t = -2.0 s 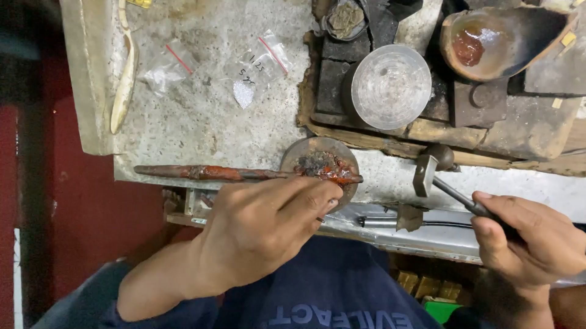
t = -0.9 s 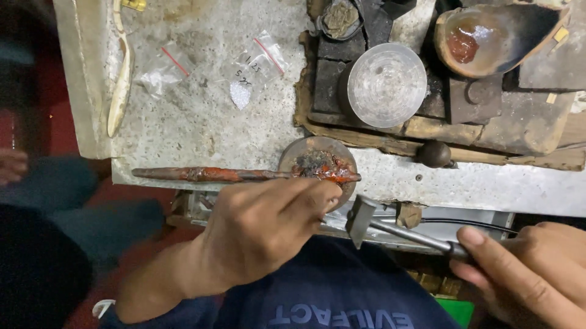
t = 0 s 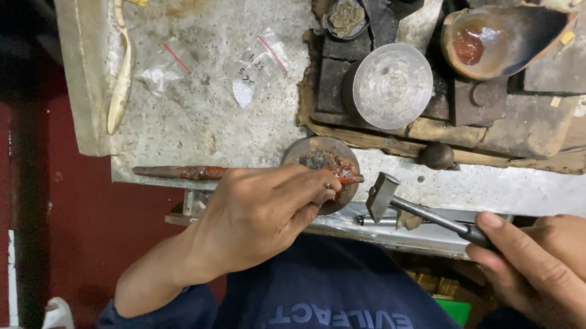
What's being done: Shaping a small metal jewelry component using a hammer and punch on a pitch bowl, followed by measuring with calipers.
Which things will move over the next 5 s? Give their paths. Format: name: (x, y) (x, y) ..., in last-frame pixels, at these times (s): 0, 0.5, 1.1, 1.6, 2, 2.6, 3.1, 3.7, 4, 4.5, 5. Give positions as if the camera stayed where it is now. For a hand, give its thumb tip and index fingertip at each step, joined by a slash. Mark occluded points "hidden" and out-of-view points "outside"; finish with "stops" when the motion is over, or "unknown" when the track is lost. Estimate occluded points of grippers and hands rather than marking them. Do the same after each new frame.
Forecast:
small steel hammer with black grip: (421, 213) (416, 214) (386, 189) (377, 189) (392, 243) (407, 243) (411, 236) (407, 248) (389, 229) (408, 259) (440, 210)
thin metal punch: (328, 186) (328, 187) (329, 201) (329, 213) (330, 225) (328, 195) (328, 196) (340, 209) (341, 211) (342, 213) (331, 176)
left hand: (323, 194)/(330, 178) (323, 194)/(330, 182) (322, 188)/(327, 179) (324, 193)/(314, 199) (334, 202)/(336, 198) (325, 193)/(330, 192) (332, 195)/(330, 193) (336, 195)/(331, 197) (341, 196)/(325, 196) (338, 199)/(333, 198) (341, 185)/(336, 185)
right hand: (480, 258)/(488, 213) (476, 259)/(483, 213) (463, 239)/(455, 178) (458, 237)/(446, 175) (456, 272)/(459, 232) (462, 271)/(469, 233) (464, 262)/(468, 230) (464, 282)/(463, 233) (446, 263)/(444, 222) (469, 290)/(472, 239) (489, 255)/(498, 212)

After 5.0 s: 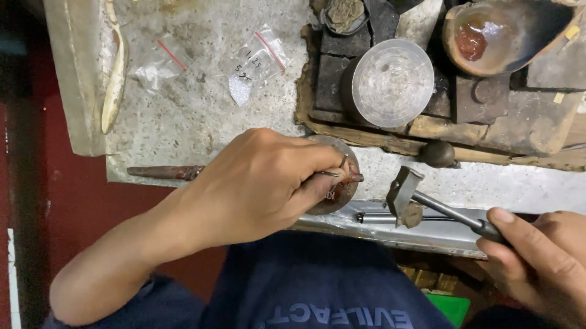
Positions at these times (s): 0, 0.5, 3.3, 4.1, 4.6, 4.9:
small steel hammer with black grip: (440, 207) (442, 200) hidden hidden (544, 221) (404, 230)
thin metal punch: (329, 174) (333, 168) (252, 168) (191, 156) (269, 283) (282, 267)
red pitch-coated rod on round metal base: (331, 187) (331, 187) (295, 184) (300, 176) (308, 207) (307, 208)
left hand: (339, 183)/(334, 182) (346, 178)/(316, 194) (253, 173)/(262, 160) (190, 158)/(194, 148) (265, 285)/(274, 280) (284, 273)/(292, 273)

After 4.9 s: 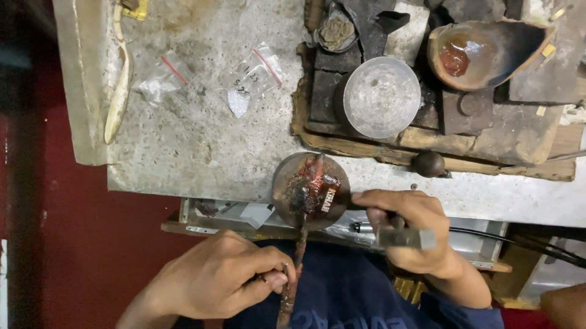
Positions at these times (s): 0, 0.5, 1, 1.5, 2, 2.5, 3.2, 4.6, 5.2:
small steel hammer with black grip: (401, 235) (439, 223) (468, 213) (430, 160) (383, 141) (395, 191) (398, 231) (373, 227) (443, 185)
thin metal punch: (282, 271) (318, 174) (325, 167) (326, 166) (326, 169) (326, 183) (326, 203) (248, 149) (285, 184)
red pitch-coated rod on round metal base: (307, 212) (301, 217) (301, 217) (301, 217) (301, 217) (301, 217) (301, 217) (292, 163) (307, 158)
left hand: (283, 277)/(291, 277) (319, 180)/(330, 172) (324, 165)/(336, 168) (325, 165)/(337, 172) (323, 172)/(337, 175) (319, 192)/(323, 182) (317, 192)/(333, 190) (246, 155)/(249, 149) (284, 185)/(290, 174)
right hand: (374, 209)/(361, 201) (413, 201)/(403, 193) (433, 199)/(429, 191) (456, 189)/(457, 161) (457, 156)/(433, 127) (472, 235)/(453, 177) (456, 264)/(460, 222) (390, 250)/(383, 233) (451, 218)/(446, 204)

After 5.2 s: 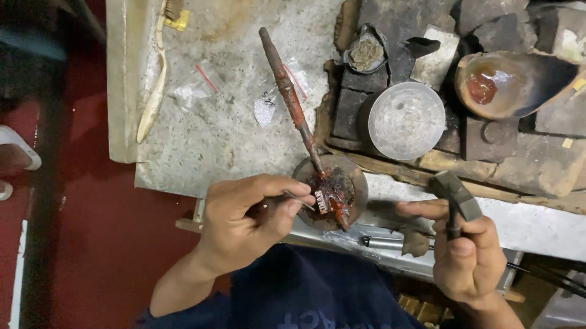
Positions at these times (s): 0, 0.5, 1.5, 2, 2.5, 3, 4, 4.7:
small steel hammer with black grip: (454, 210) (478, 197) (478, 186) (473, 185) (456, 193) (341, 145) (365, 245) (374, 253)
left hand: (298, 201)/(304, 190) (301, 198)/(313, 192) (297, 196)/(312, 191) (298, 196)/(313, 191) (297, 196)/(312, 193) (300, 195)/(314, 194) (291, 212)/(304, 218) (309, 216)/(311, 216)
right hand: (461, 244)/(456, 229) (474, 235)/(458, 241) (474, 228)/(470, 211) (472, 228)/(468, 211) (473, 229)/(473, 218) (428, 167)/(414, 121) (427, 288)/(440, 237) (423, 282)/(436, 243)

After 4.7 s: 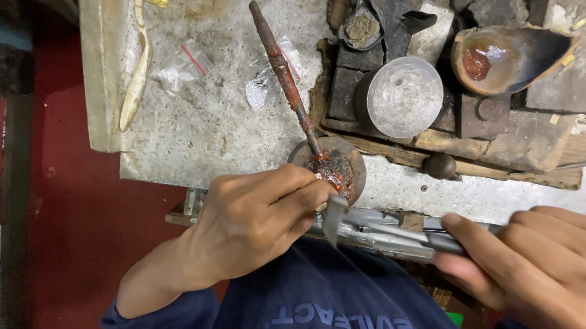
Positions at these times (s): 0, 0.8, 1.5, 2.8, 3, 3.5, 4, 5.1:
small steel hammer with black grip: (385, 229) (440, 236) (503, 175) (389, 206) (395, 190) (490, 203) (501, 189) (482, 177)
thin metal punch: hidden (313, 207) (298, 206) hidden hidden hidden hidden hidden
red pitch-coated rod on round metal base: (318, 154) (318, 154) (318, 154) (325, 149) (319, 152) (307, 176) (301, 199) (304, 194)
left hand: (319, 193)/(323, 192) (308, 195)/(324, 195) (298, 208)/(309, 197) (246, 24)/(252, 26) (194, 62)/(204, 54) (156, 173)/(158, 166) (245, 268)/(251, 265) (280, 193)/(271, 202)
right hand: (435, 255)/(449, 214) (491, 272)/(483, 220) (532, 205)/(515, 194) (357, 213)/(397, 183) (377, 195)/(407, 174) (457, 188)/(463, 185) (459, 179)/(463, 178) (452, 176)/(458, 171)

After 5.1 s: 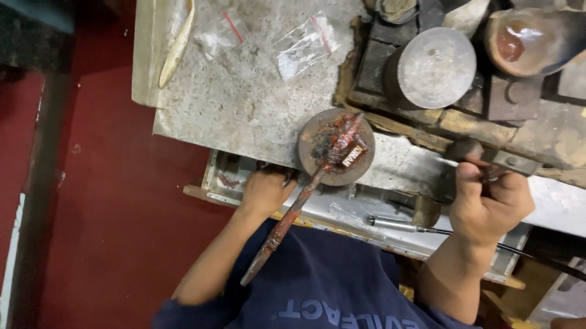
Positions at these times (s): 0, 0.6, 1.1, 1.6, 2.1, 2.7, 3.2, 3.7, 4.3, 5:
small steel hammer with black grip: (502, 165) (502, 222) (352, 245) (345, 234) (481, 248) (533, 207) (484, 192) (478, 198) (469, 202) (466, 205)
thin metal punch: hidden hidden hidden (322, 233) hidden hidden (386, 3) outside (438, 47) (439, 48)
left hand: (295, 178)/(284, 187) (315, 187)/(308, 195) (342, 231)/(335, 222) (327, 233)/(329, 228) (255, 269)/(254, 265) (335, 193)/(335, 189) (389, 11)/(397, 1) outside (431, 53)/(448, 36) (434, 53)/(448, 39)
right hand: (470, 163)/(477, 160) (453, 200)/(447, 199) (355, 236)/(350, 224) (338, 230)/(336, 230) (446, 226)/(433, 222) (488, 187)/(476, 184) (467, 184)/(459, 181) (464, 185)/(460, 179) (458, 185)/(458, 180) (457, 185)/(456, 181)

